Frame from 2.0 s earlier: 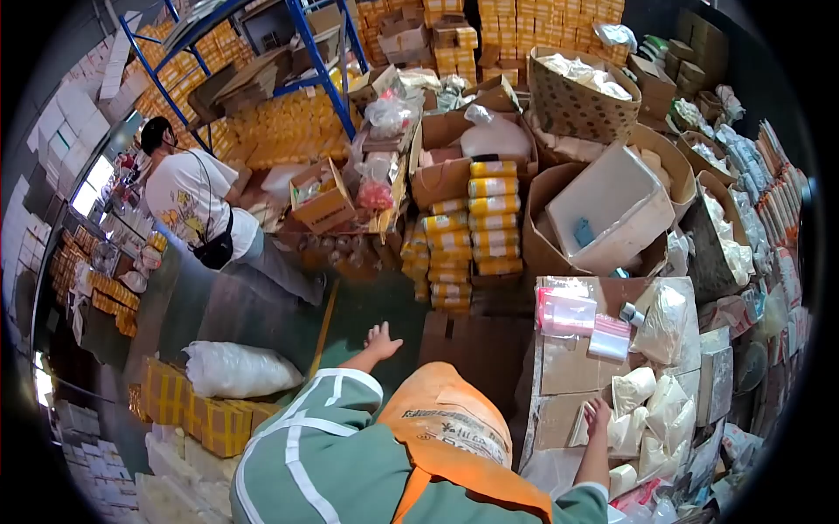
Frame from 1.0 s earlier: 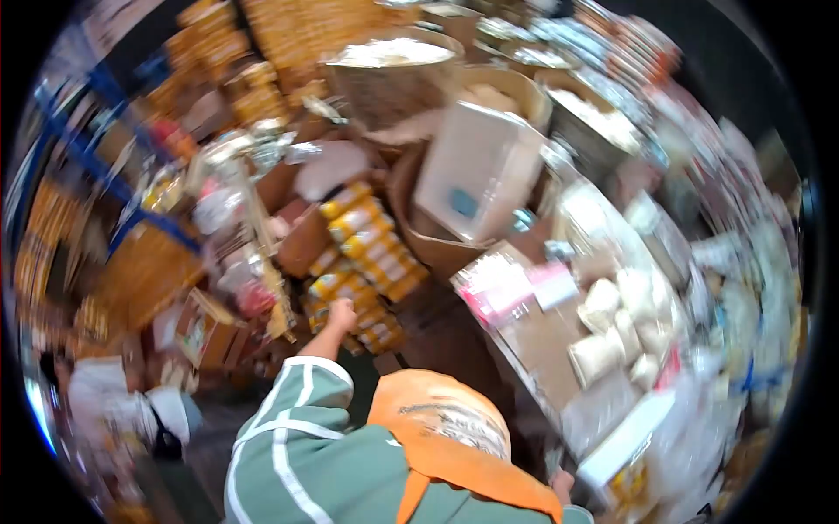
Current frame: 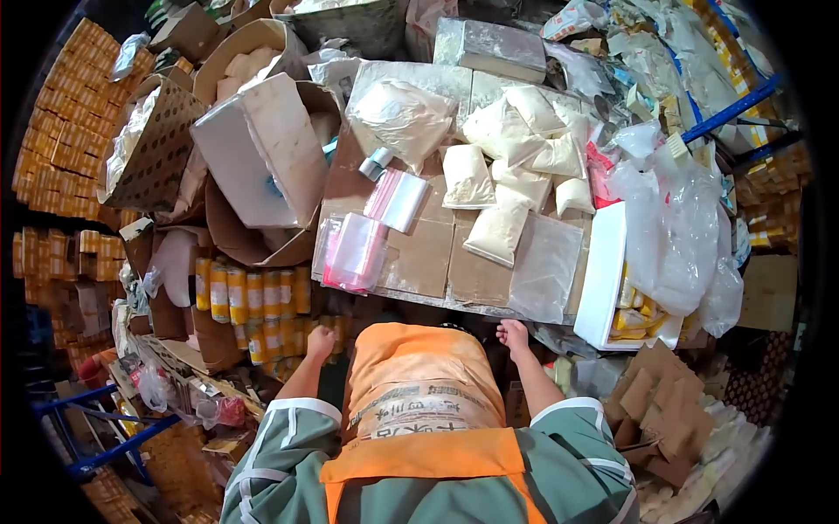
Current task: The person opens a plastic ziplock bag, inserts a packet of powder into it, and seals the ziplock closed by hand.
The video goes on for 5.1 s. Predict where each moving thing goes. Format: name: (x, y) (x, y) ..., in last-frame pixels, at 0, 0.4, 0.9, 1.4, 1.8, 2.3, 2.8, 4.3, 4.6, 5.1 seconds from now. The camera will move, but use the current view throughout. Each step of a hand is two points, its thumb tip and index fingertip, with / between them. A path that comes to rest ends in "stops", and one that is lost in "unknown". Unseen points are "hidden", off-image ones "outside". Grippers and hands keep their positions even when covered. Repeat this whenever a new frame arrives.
clear ziplock bag: hidden hidden hidden (362, 264) (355, 271) (371, 274) (435, 287) (552, 313) (488, 303) (456, 292)
packet of cream powder: (497, 233) (497, 233) (497, 233) (497, 233) (497, 233) (497, 233) (497, 233) (480, 238) (452, 257) (448, 261)
left hand: (332, 331)/(330, 333) (353, 268)/(342, 261) (337, 266)/(333, 255) (341, 280)/(348, 267) (333, 279)/(330, 266) (346, 229)/(346, 208) (415, 269)/(419, 270) (459, 260)/(461, 265) (433, 263)/(436, 266) (419, 267)/(424, 269)
right hand: (503, 322)/(500, 324) (484, 340)/(482, 339) (443, 304)/(443, 307) (380, 272)/(390, 264) (381, 268)/(382, 268) (387, 251)/(386, 255) (473, 285)/(470, 286) (569, 314)/(566, 318) (496, 297)/(491, 295) (481, 271)/(483, 274)

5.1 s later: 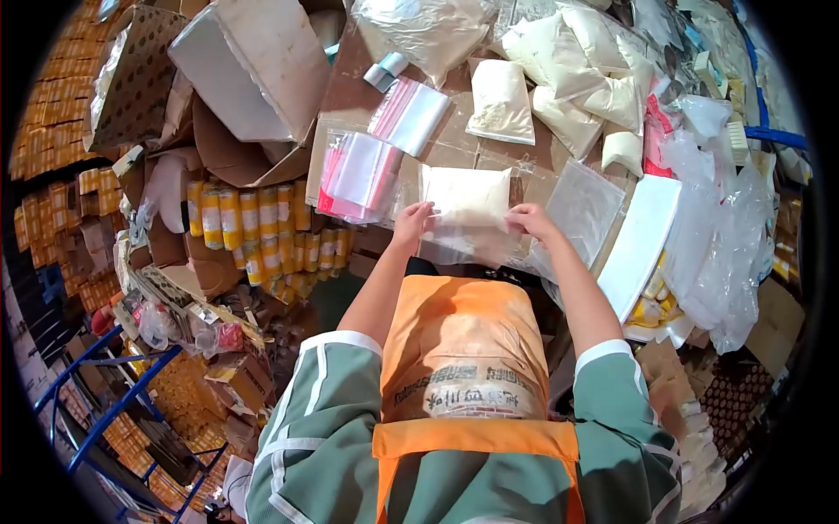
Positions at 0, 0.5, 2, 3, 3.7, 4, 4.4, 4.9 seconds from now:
clear ziplock bag: (469, 240) (466, 206) (467, 239) (451, 252) (439, 243) (479, 248) (482, 248) (463, 296)
left hand: (429, 204)/(435, 206) (422, 186)/(425, 187) (365, 200)/(347, 189) (326, 187)/(326, 186) (407, 209)/(416, 212) (429, 214)/(436, 205) (426, 231)/(428, 236) (462, 286)/(453, 295)
right hand: (503, 220)/(505, 224) (509, 191)/(509, 190) (507, 249)/(507, 252) (485, 267)/(484, 269) (480, 261)/(477, 264) (524, 286)/(520, 290) (529, 269)/(532, 267) (471, 290)/(473, 288)

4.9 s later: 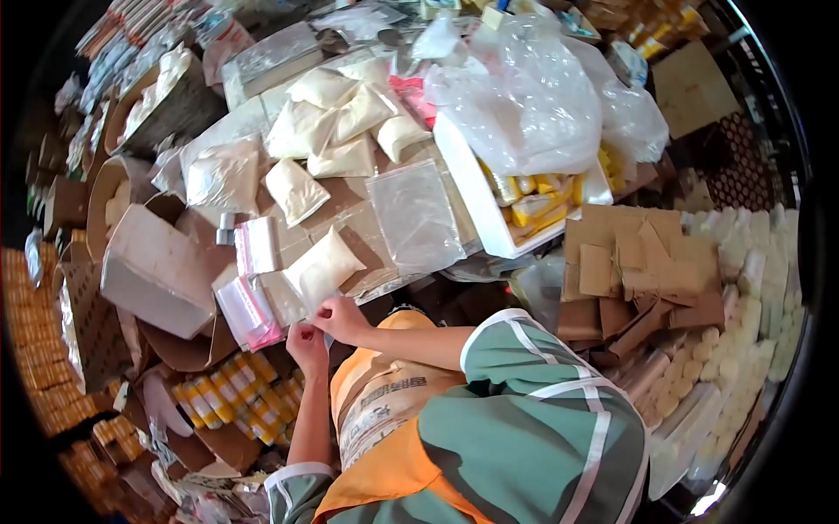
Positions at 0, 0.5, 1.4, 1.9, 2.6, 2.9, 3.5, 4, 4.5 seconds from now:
clear ziplock bag: (319, 327) (316, 333) (280, 402) (276, 382) (307, 331) (308, 322) (314, 314) (315, 310) (303, 378)
left hand: (317, 322)/(314, 332) (322, 343)/(314, 342) (263, 387)/(274, 394) (272, 372)/(278, 379) (294, 343)/(286, 325) (301, 319)/(303, 329) (317, 335)/(307, 322) (303, 340)/(309, 337) (311, 409)/(321, 407)
right hand: (312, 319)/(321, 318) (312, 337)/(316, 336) (275, 397)/(282, 398) (282, 380)/(289, 381) (316, 309)/(314, 311) (315, 316)/(312, 318) (328, 327)/(315, 315) (312, 345)/(307, 339) (330, 295)/(299, 270)

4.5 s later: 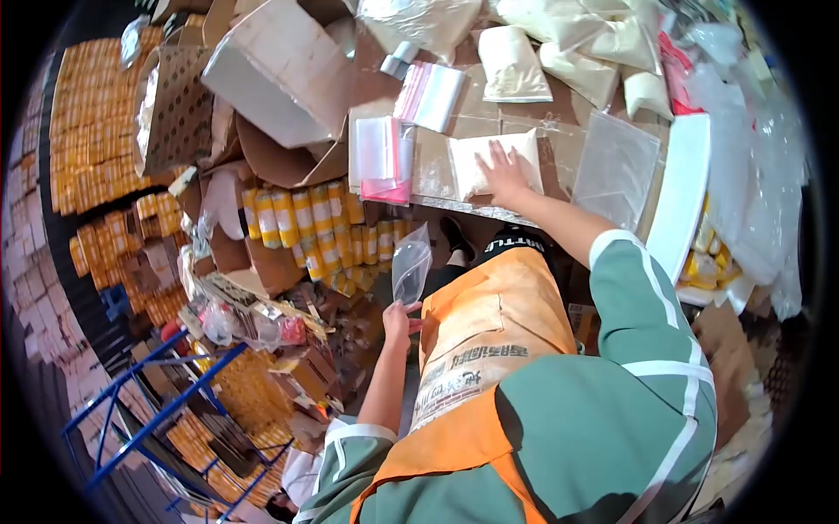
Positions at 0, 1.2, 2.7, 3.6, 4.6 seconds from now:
clear ziplock bag: (410, 266) (388, 243) (388, 135) (453, 145) (414, 137)
packet of cream powder: (496, 165) (462, 194) (447, 217) (457, 214) (464, 219)
left hand: (399, 301)/(408, 301) (382, 275)/(393, 270) (389, 173)/(412, 150) (415, 184)/(433, 161) (426, 192)/(428, 169)
right hand: (494, 201)/(478, 155) (494, 161)/(437, 183) (428, 186)/(407, 191) (476, 150)/(477, 144) (452, 178)/(466, 174)

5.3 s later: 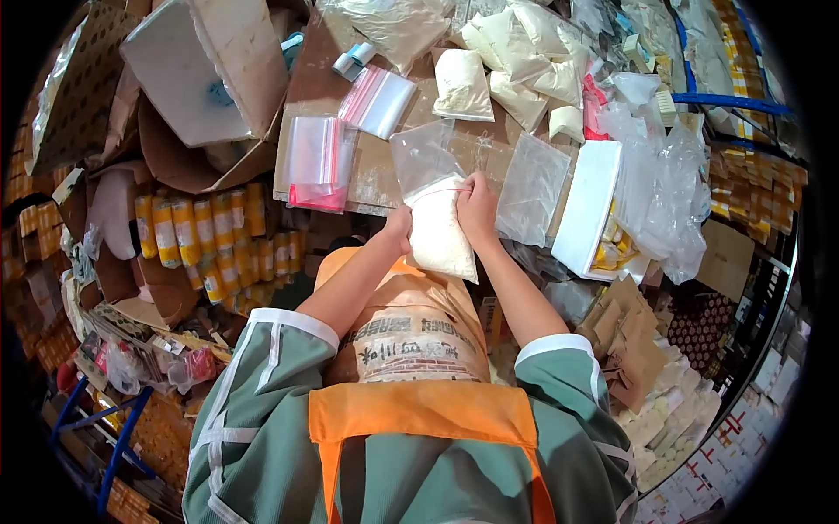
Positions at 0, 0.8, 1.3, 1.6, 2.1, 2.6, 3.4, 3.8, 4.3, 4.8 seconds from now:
clear ziplock bag: (426, 160) (450, 189) (451, 194) (469, 207) (461, 220) (459, 212) (454, 206) (469, 212) (456, 210) (468, 209)
packet of cream powder: (440, 231) (437, 251) (443, 227) (431, 222) (452, 214) (452, 207) (448, 208) (459, 208) (450, 207) (460, 207)
left hand: (418, 210)/(433, 204) (418, 226)/(420, 236) (431, 211)/(430, 218) (430, 213)/(438, 215) (429, 221)/(430, 239) (430, 208)/(426, 228) (440, 205)/(425, 196) (427, 203)/(428, 192) (433, 224)/(434, 211) (437, 216)/(433, 212)
right hand: (467, 186)/(467, 185) (462, 233)/(463, 234) (460, 215)/(453, 210) (448, 224)/(447, 207) (475, 217)/(468, 208) (476, 211)/(476, 213) (464, 209)/(468, 209) (489, 222)/(492, 215) (470, 219)/(469, 217) (484, 221)/(487, 218)

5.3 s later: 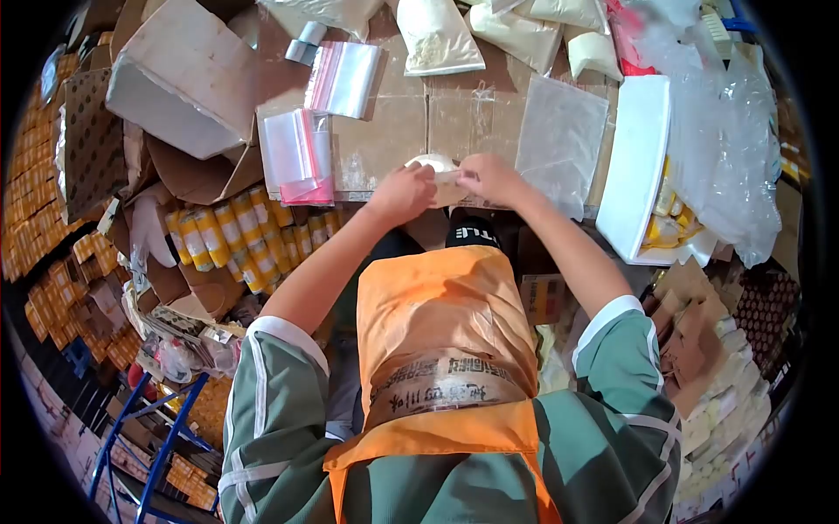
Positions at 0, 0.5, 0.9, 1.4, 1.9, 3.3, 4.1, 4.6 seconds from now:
clear ziplock bag: (443, 183) (454, 168) (453, 167) (456, 164) (463, 162) (459, 166) stops
packet of cream powder: (438, 178) (451, 172) (446, 173) (452, 169) (457, 169) (454, 170) stops
left hand: (428, 200)/(428, 190) (455, 166)/(445, 158) (453, 154)/(439, 151) (460, 136)/(449, 143) (467, 144)/(459, 145) (455, 149)/(444, 159) (462, 159)/(457, 162) (457, 163)/(450, 165)
right hand: (463, 181)/(470, 177) (470, 156)/(466, 156) (473, 155)/(470, 158) (477, 149)/(472, 153) (480, 146)/(477, 153) (476, 152)/(474, 160) (473, 159)/(473, 162) (470, 161)/(472, 165)

